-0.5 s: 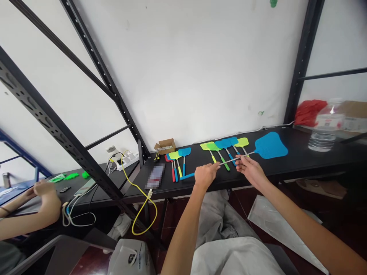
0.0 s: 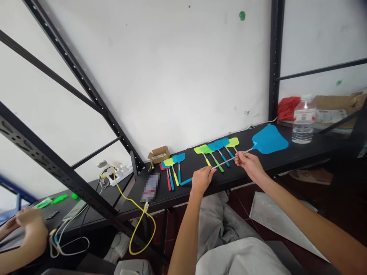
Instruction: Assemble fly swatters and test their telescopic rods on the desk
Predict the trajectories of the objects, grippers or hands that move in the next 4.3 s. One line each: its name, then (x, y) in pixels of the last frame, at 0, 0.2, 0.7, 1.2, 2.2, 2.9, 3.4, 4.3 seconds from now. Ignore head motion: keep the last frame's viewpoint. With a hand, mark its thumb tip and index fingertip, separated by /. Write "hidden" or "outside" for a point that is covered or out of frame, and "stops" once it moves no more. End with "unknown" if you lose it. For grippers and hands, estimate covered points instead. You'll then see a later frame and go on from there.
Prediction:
blue telescopic fly swatter: (235, 157) (240, 155) (246, 153) (251, 152) (251, 149) (233, 158) (207, 168) (192, 168)
left hand: (215, 170)/(213, 170) (215, 170)/(212, 171) (217, 171)/(214, 172) (214, 171)/(212, 173) (212, 171)/(211, 170) (189, 183)/(189, 183) (172, 184)/(171, 184) (194, 179)/(196, 182)
right hand: (239, 153)/(237, 156) (246, 148)/(244, 152) (254, 143)/(252, 148) (270, 140)/(267, 144) (239, 150)/(236, 156) (237, 152)/(234, 157) (249, 146)/(246, 150) (242, 149)/(238, 153)

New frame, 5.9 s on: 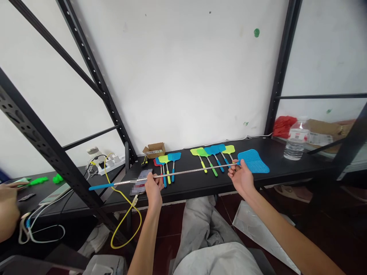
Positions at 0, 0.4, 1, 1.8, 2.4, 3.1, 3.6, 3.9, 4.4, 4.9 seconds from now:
blue telescopic fly swatter: (183, 173) (193, 174) (206, 168) (211, 170) (227, 164) (231, 165) (229, 168) (225, 170) (225, 171) (233, 166)
left hand: (153, 172)/(155, 184) (174, 173)/(179, 187) (156, 170)/(160, 183) (169, 175)/(168, 187) (175, 171)/(175, 187) (176, 172)/(176, 187) (179, 173)/(179, 188) (178, 173)/(178, 188) (176, 172)/(178, 188) (199, 186)/(198, 191)
right hand: (244, 158)/(236, 162) (238, 160)/(229, 165) (256, 152)/(245, 156) (252, 155)/(241, 160) (251, 153)/(239, 157) (263, 151)/(247, 155) (254, 154)/(239, 159) (247, 159)/(232, 164) (251, 159)/(235, 165) (253, 152)/(243, 160)

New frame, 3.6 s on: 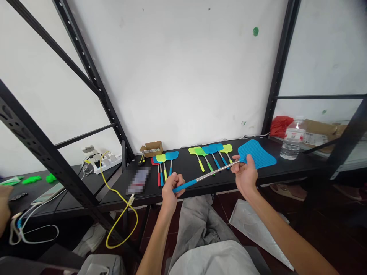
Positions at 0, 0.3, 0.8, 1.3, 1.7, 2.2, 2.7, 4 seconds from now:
blue telescopic fly swatter: (226, 167) (221, 169) (222, 170) (229, 165) (228, 166) (220, 167) (217, 170) (193, 173)
left hand: (176, 172)/(176, 188) (175, 173)/(175, 188) (173, 172)/(174, 188) (195, 186)/(195, 191) (200, 185)/(202, 197) (204, 186)/(207, 190) (210, 196)/(211, 201) (199, 187)/(199, 201)
right hand: (251, 154)/(236, 158) (244, 158)/(229, 163) (248, 159)/(232, 164) (249, 152)/(240, 160) (241, 156)/(229, 164) (224, 161)/(216, 167) (218, 165)/(215, 169) (200, 192)/(196, 186)

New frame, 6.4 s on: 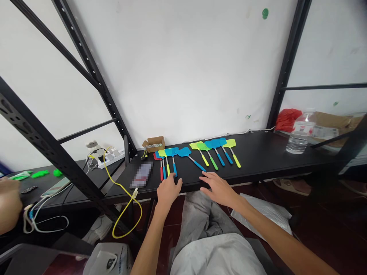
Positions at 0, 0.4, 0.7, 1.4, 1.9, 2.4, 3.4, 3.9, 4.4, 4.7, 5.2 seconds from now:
blue telescopic fly swatter: (174, 160) (175, 162) (175, 164) (176, 165) (185, 162) (200, 157) (211, 169) (214, 172) (222, 167) (221, 166) (209, 173)
left hand: (180, 179)/(175, 175) (183, 180)/(178, 173) (181, 179)/(177, 180) (178, 176)/(177, 185) (185, 176)/(183, 186) (191, 174)/(193, 184) (206, 180)/(207, 191) (208, 180)/(209, 197) (206, 185)/(201, 195) (203, 185)/(199, 195) (202, 182)/(202, 188)
right hand: (202, 189)/(200, 178) (202, 187)/(200, 176) (202, 186)/(201, 174) (203, 187)/(201, 175) (203, 186)/(201, 175) (207, 174)/(203, 165) (213, 165)/(202, 166) (216, 163)/(213, 171) (232, 152)/(230, 158) (236, 151)/(233, 156) (206, 171)/(202, 177)

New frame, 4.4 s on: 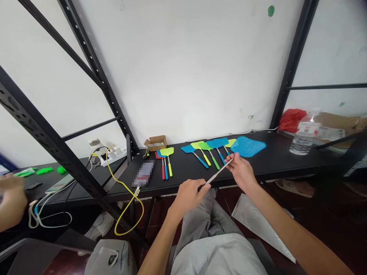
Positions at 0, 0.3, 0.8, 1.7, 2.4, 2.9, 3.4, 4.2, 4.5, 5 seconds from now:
blue telescopic fly swatter: (225, 167) (225, 166) (212, 172) (216, 170) (218, 167) (224, 165) (224, 165) (221, 166) (223, 164) (224, 164)
left hand: (209, 185)/(204, 195) (206, 184)/(201, 194) (205, 182)/(204, 187) (204, 180)/(203, 192) (204, 180)/(200, 192) (202, 182)/(198, 192) (202, 182)/(197, 191) (198, 182)/(195, 191) (200, 181)/(200, 186) (202, 181)/(201, 190)
right hand: (236, 151)/(233, 158) (239, 151)/(235, 156) (209, 171)/(204, 176) (215, 164)/(211, 172) (225, 157)/(220, 164) (238, 149)/(235, 156) (246, 147)/(243, 153) (244, 147)/(239, 152) (227, 155)/(222, 162) (213, 167)/(208, 174)

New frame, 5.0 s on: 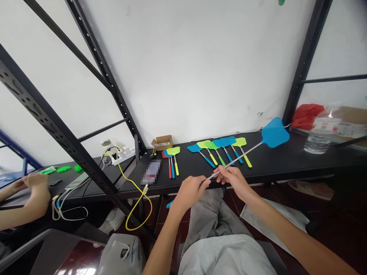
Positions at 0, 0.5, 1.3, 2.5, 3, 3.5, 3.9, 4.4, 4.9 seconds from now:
blue telescopic fly swatter: (231, 163) (233, 161) (241, 157) (243, 158) (233, 156) (188, 170) (182, 164) (170, 163) (170, 164)
left hand: (208, 181)/(208, 189) (208, 180)/(206, 189) (206, 180)/(205, 189) (191, 182)/(184, 191) (171, 168)/(173, 165) (198, 172)/(201, 175) (181, 163)/(184, 170) (166, 163)/(167, 167) (169, 164)/(170, 167)
right hand: (219, 166)/(214, 173) (221, 163)/(217, 171) (240, 151)/(236, 158) (269, 144)/(265, 148) (260, 145)/(258, 148) (239, 154)/(238, 157) (231, 156)/(226, 158) (237, 152)/(235, 154) (241, 152)/(237, 153)

